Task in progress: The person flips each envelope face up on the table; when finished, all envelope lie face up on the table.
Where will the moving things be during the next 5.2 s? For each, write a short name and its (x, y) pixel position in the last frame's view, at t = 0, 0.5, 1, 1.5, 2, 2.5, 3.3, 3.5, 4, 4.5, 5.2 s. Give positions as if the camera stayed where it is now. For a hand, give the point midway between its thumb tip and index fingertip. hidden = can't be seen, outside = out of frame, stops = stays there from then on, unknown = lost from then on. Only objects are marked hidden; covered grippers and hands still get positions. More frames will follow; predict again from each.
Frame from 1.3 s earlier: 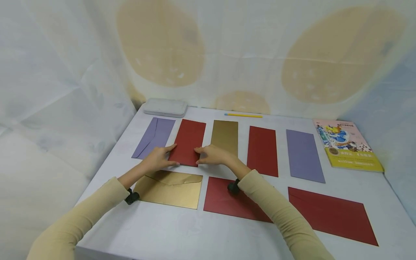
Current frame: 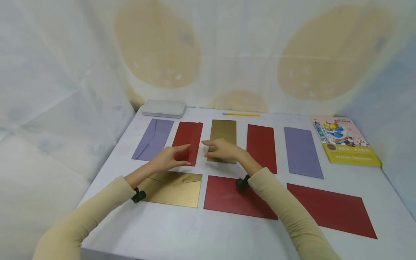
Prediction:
left hand: (191, 155) (205, 157) (216, 156) (218, 153) (219, 153) (220, 154) (224, 154) (226, 154) (228, 154) (224, 147) (219, 146)
right hand: (204, 149) (217, 149) (230, 147) (233, 143) (232, 143) (234, 138) (235, 134) (234, 134) (230, 134) (224, 133) (225, 142)

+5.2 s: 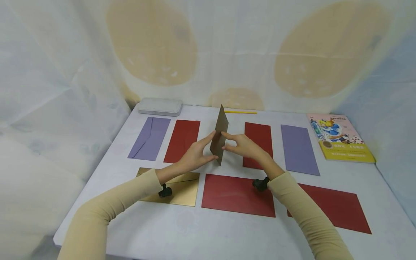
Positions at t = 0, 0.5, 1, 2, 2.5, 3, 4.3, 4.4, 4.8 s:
left hand: (217, 144) (213, 144) (210, 149) (211, 156) (215, 158) (223, 153) (253, 157) stops
right hand: (223, 141) (224, 148) (226, 151) (230, 152) (231, 155) (236, 149) (266, 138) stops

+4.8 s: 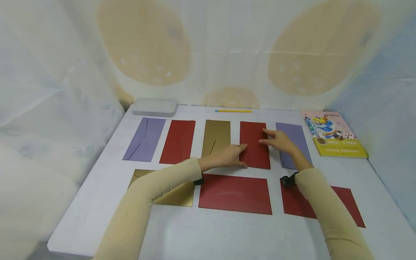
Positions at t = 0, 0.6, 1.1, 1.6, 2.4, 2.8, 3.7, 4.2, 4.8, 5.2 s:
red envelope: (254, 144) (258, 142) (261, 141) (257, 141) (250, 139) (246, 139) (254, 144) stops
left hand: (248, 156) (252, 159) (255, 159) (254, 153) (248, 148) (242, 148) (244, 156) (245, 157) (247, 160) (248, 159)
right hand: (262, 134) (268, 129) (268, 127) (262, 124) (256, 139) (255, 145) (261, 150) stops

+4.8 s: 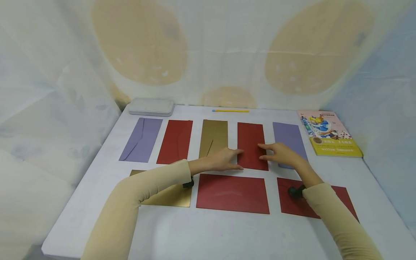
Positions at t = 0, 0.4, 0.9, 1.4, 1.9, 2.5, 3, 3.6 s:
left hand: (244, 160) (245, 159) (263, 158) (281, 157) (286, 158) stops
right hand: (259, 151) (260, 150) (276, 148) (293, 148) (297, 148) (299, 146) (300, 147) (307, 142)

